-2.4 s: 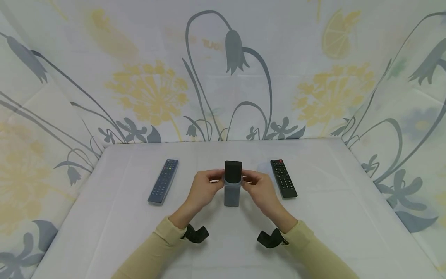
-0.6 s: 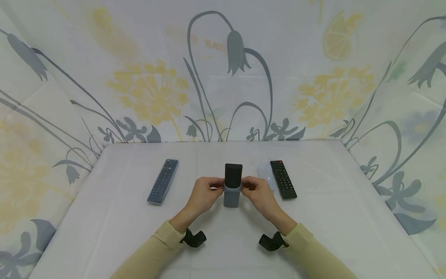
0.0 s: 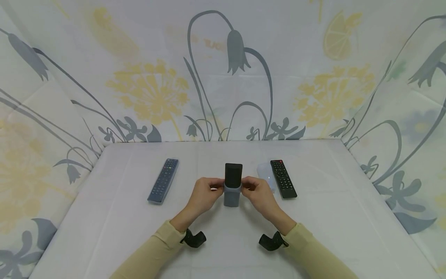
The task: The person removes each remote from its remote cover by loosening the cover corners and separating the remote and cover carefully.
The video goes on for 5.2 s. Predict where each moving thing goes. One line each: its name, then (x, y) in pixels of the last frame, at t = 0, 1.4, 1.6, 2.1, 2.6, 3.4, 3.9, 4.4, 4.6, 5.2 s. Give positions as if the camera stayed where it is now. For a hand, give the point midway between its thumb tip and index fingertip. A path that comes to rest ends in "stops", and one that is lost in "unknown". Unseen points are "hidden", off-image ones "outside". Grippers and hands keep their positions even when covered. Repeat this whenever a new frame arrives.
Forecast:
left hand: (227, 184) (227, 188) (227, 188) (227, 189) (227, 191) stops
right hand: (240, 186) (241, 190) (241, 189) (241, 191) (241, 192) stops

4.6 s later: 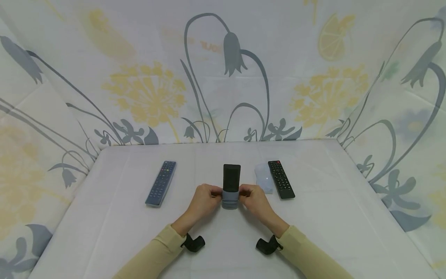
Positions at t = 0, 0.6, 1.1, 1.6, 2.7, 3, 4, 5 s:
right hand: (238, 196) (239, 197) (239, 197) (238, 198) (238, 198) (240, 199) (240, 196) (242, 180)

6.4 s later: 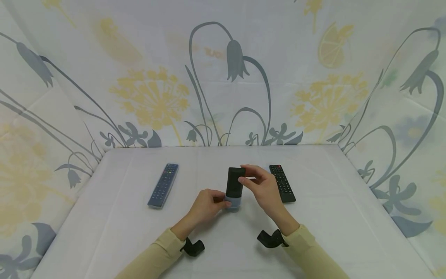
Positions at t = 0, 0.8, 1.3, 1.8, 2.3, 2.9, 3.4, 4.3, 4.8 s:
long black remote control: (234, 188) (237, 187) (236, 181) (239, 180) (238, 177) (239, 176) (238, 178) (238, 182) (237, 183)
translucent blue remote cover: (233, 203) (233, 201) (226, 194) (221, 187) (217, 178) (216, 174) (216, 174) (215, 176) (213, 179)
left hand: (232, 200) (232, 198) (227, 190) (224, 186) (216, 175) (212, 173) stops
right hand: (241, 172) (244, 175) (249, 172) (251, 171) (253, 169) (258, 169) (257, 176) (251, 183) (249, 181)

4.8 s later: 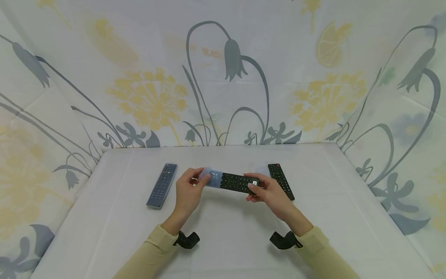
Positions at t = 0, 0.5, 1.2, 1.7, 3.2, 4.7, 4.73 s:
long black remote control: (236, 183) (235, 187) (237, 189) (238, 192) (243, 195) stops
translucent blue remote cover: (212, 178) (212, 180) (213, 182) (215, 185) (217, 191) stops
left hand: (211, 172) (210, 174) (207, 175) (207, 179) (207, 188) stops
right hand: (247, 180) (245, 185) (247, 188) (249, 191) (256, 193) stops

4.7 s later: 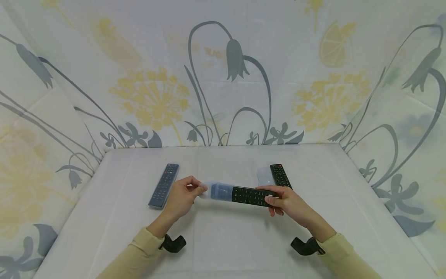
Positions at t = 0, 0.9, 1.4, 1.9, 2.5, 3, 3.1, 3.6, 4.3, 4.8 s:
long black remote control: (246, 195) (246, 197) (247, 198) (247, 199) (248, 201) (248, 202) (248, 202) (250, 204) stops
right hand: (261, 193) (262, 194) (262, 196) (263, 197) (264, 199) (264, 201) (264, 201) (266, 202) stops

